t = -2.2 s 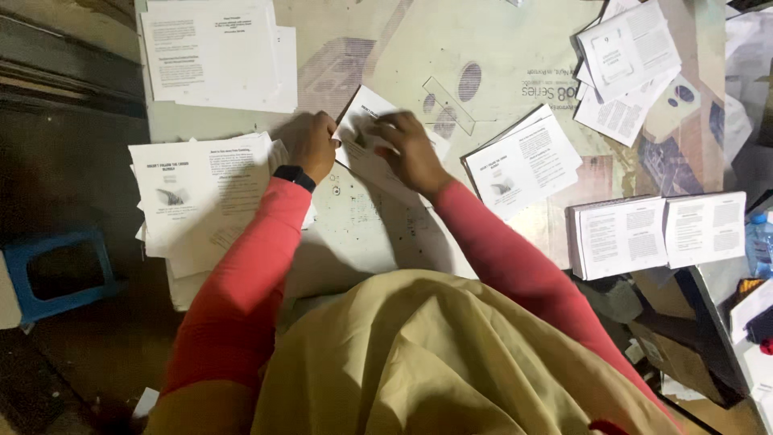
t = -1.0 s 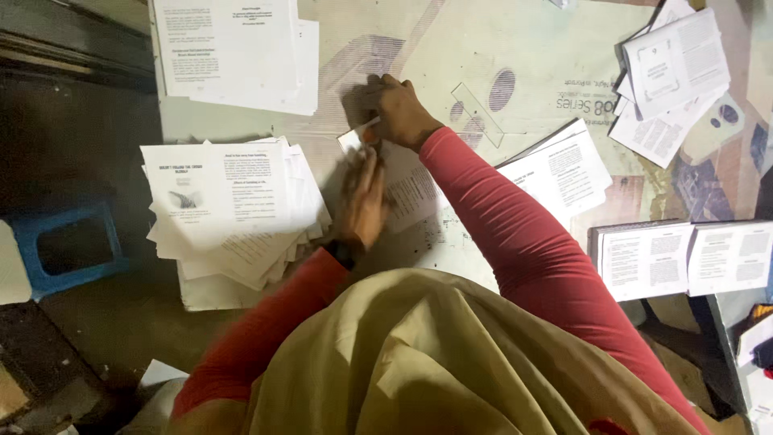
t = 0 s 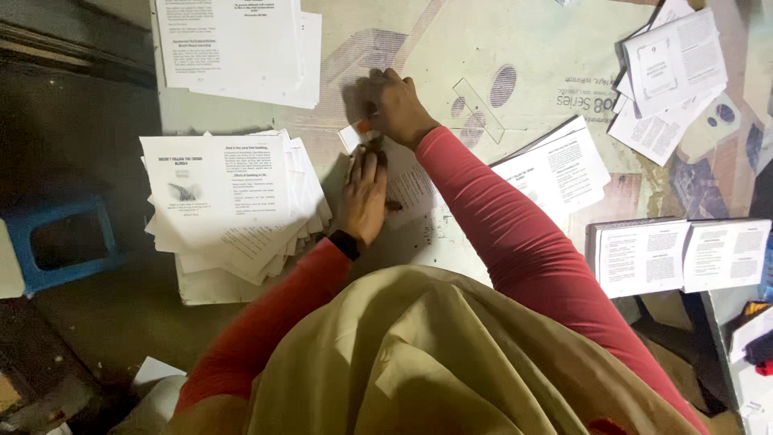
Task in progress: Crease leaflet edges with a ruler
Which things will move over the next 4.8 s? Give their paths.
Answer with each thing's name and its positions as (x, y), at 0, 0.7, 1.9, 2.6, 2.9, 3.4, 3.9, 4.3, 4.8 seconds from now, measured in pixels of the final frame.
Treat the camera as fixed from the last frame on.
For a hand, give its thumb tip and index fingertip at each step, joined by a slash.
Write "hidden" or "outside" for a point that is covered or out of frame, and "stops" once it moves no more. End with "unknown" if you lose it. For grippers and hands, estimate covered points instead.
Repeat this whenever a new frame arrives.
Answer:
clear plastic ruler: (478, 110) (476, 112) (426, 114) (444, 158) (424, 105) (436, 146) (465, 176) (495, 129) (490, 126)
printed white leaflet: (390, 176) (394, 163) (395, 155) (391, 163) (391, 163) (391, 163) (403, 162) (416, 170) (214, 169)
left hand: (381, 195)/(381, 160) (395, 205)/(411, 132) (388, 170)/(399, 133) (391, 163)/(409, 122) (388, 187)/(403, 132) (394, 171)/(406, 123) (393, 187)/(406, 120) (376, 155)/(362, 132) (165, 173)/(178, 162)
right hand: (361, 130)/(373, 116) (455, 102)/(473, 92) (418, 112)/(425, 112) (431, 160)/(434, 153) (420, 107)/(425, 104) (427, 147)/(429, 144) (471, 195)/(472, 193) (502, 144)/(512, 128) (581, 189)/(614, 179)

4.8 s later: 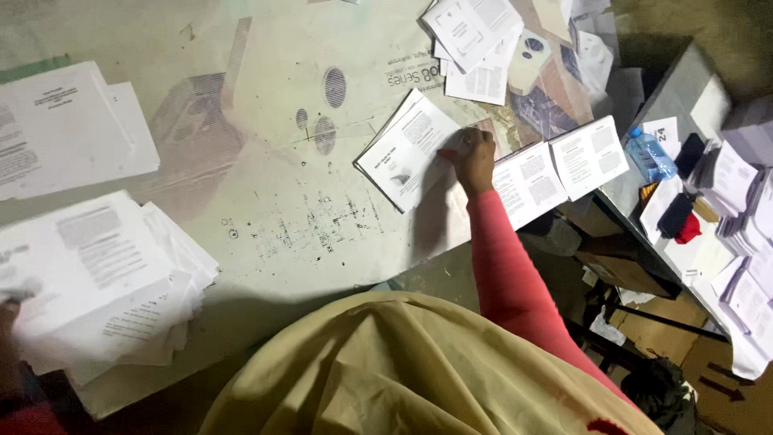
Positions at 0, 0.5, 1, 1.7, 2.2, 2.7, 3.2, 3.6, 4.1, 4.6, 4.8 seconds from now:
clear plastic ruler: (338, 130) (338, 130) (338, 130) (338, 130) (338, 130) (338, 130) (322, 119) (322, 119) (289, 130) (316, 144) (279, 143)
printed white leaflet: (79, 262) (66, 288) (56, 277) stops
printed white leaflet: (412, 152) (403, 161) (332, 179) (298, 171) (295, 171) (262, 166) (263, 170) (252, 170) stops
left hand: (24, 288)/(38, 271) (112, 271)/(78, 261) (283, 219)/(276, 206) (237, 203)/(242, 196) (237, 200)/(236, 193) (192, 161)/(207, 151) (215, 158)/(216, 164) (264, 198)/(221, 145) (268, 202)/(232, 140) stops
right hand: (442, 148)/(463, 129) (441, 160)/(449, 150) (364, 191)/(371, 184) (324, 191)/(340, 185) (319, 196)/(335, 189) (332, 131)/(326, 124) (319, 126)/(321, 126) (315, 126)/(310, 118) (284, 149)/(280, 148) (318, 159)/(312, 162) (272, 151)/(273, 146)

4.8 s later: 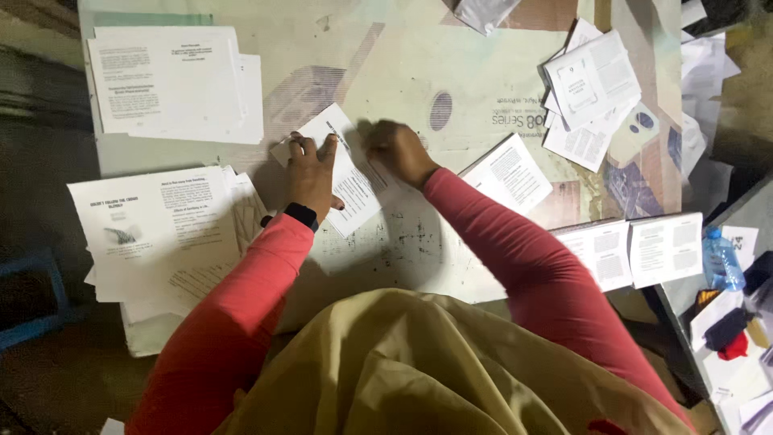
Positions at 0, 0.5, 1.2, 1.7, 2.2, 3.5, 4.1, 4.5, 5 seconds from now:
clear plastic ruler: (370, 149) (368, 89) (441, 134) stops
printed white leaflet: (151, 232) (151, 232) (312, 171) (138, 234) (151, 245) (143, 242) stops
printed white leaflet: (335, 169) (333, 168) (162, 242) hidden hidden hidden hidden hidden hidden
printed white leaflet: (504, 181) (504, 181) (487, 189) (507, 197) (509, 209) (465, 217) (388, 177) (348, 166) (334, 154)
left hand: (342, 206)/(330, 137) (335, 194)/(325, 147) (248, 173)/(265, 162) (107, 253)/(100, 241) (168, 234)/(141, 216) (411, 179)/(413, 171) (318, 180)/(320, 173) (287, 154)/(291, 146) (338, 199)/(324, 170)
right hand: (365, 156)/(367, 152) (362, 91)/(364, 93) (521, 193)/(543, 172) (552, 198)/(566, 195) (555, 212)/(559, 202) (506, 227)/(524, 204) (417, 184)/(429, 178) (391, 188)/(419, 155) (327, 140)/(316, 117)

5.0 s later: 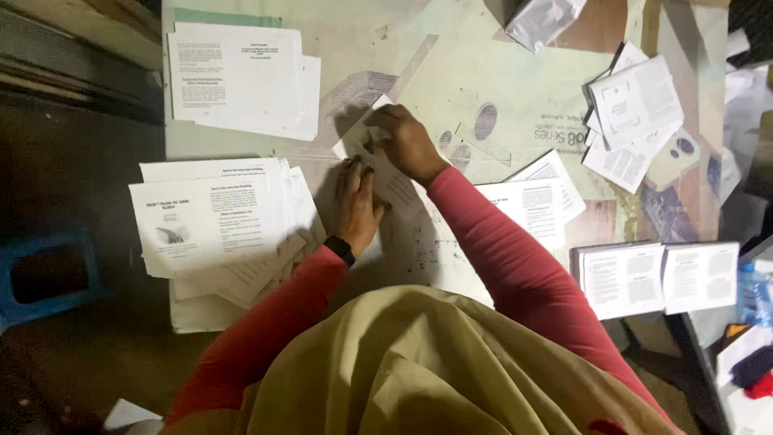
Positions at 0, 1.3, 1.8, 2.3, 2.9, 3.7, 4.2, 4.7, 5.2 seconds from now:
printed white leaflet: (386, 157) (388, 172) (389, 173) (388, 172) stops
left hand: (381, 201)/(370, 172) (339, 136)/(341, 137) (339, 135)/(339, 139) (336, 141)/(341, 135) (338, 151)/(341, 140) (362, 181)/(353, 157) (372, 197)/(364, 161) (372, 193)/(365, 161) (373, 194)/(366, 150)
right hand: (374, 144)/(368, 122) (365, 149)/(359, 116) (363, 150)/(357, 121) (366, 147)/(351, 122) (343, 155)/(348, 134) (343, 144)/(344, 122) (347, 143)/(348, 130) (348, 143)/(348, 130) (376, 118)/(377, 98)

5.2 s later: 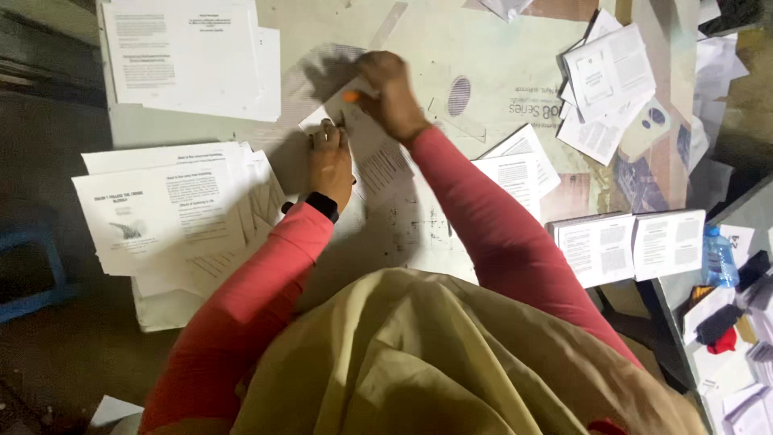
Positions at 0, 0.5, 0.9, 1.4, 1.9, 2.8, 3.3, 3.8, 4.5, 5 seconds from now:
clear plastic ruler: (457, 123) (457, 123) (457, 123) (460, 119) (405, 123) (377, 87) (379, 61) (421, 119) (459, 103) (444, 111)
printed white leaflet: (359, 155) (365, 142) (362, 143) (361, 146) (361, 148) (360, 142) (364, 146) (358, 140) (368, 145) (339, 176)
left hand: (350, 177)/(340, 130) (356, 168)/(369, 113) (349, 150)/(373, 106) (348, 146)/(375, 112) (349, 151)/(365, 109) (351, 148)/(352, 125) (356, 143)/(354, 112) (359, 179)/(363, 105) (350, 130)/(333, 100) (290, 160)/(287, 162)
right hand: (348, 95)/(347, 73) (401, 174)/(400, 171) (379, 179)/(387, 142) (451, 123)/(456, 117) (413, 132)/(411, 127) (375, 89)/(378, 89) (378, 65)/(377, 61) (416, 140)/(410, 143) (470, 119)/(465, 95) (537, 210)/(549, 189)

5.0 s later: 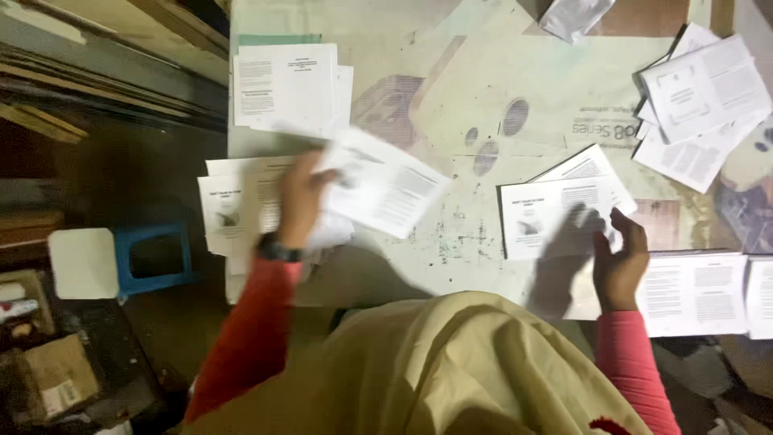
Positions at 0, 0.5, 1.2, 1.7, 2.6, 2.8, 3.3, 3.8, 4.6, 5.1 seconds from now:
printed white leaflet: (382, 182) (252, 211) stops
printed white leaflet: (556, 219) (556, 219) (546, 218) (489, 204) (440, 187) (430, 188) (431, 178) (422, 180) stops
left hand: (340, 165)/(339, 167) (234, 220)/(210, 212) (451, 245)/(450, 224) (425, 216)/(427, 205) (390, 175)/(387, 171) (391, 166)/(388, 156) (395, 148)/(390, 142) (402, 184)/(394, 156) (410, 202)/(395, 157) (412, 204)/(402, 155)
right hand: (597, 233)/(611, 211) (588, 242)/(601, 229) (580, 232)/(602, 230) (515, 229)/(524, 231) (454, 227)/(458, 233) (446, 232)/(460, 240) (393, 152)/(402, 134) (400, 148)/(410, 126) (401, 146)/(410, 126) (407, 144)/(410, 125)

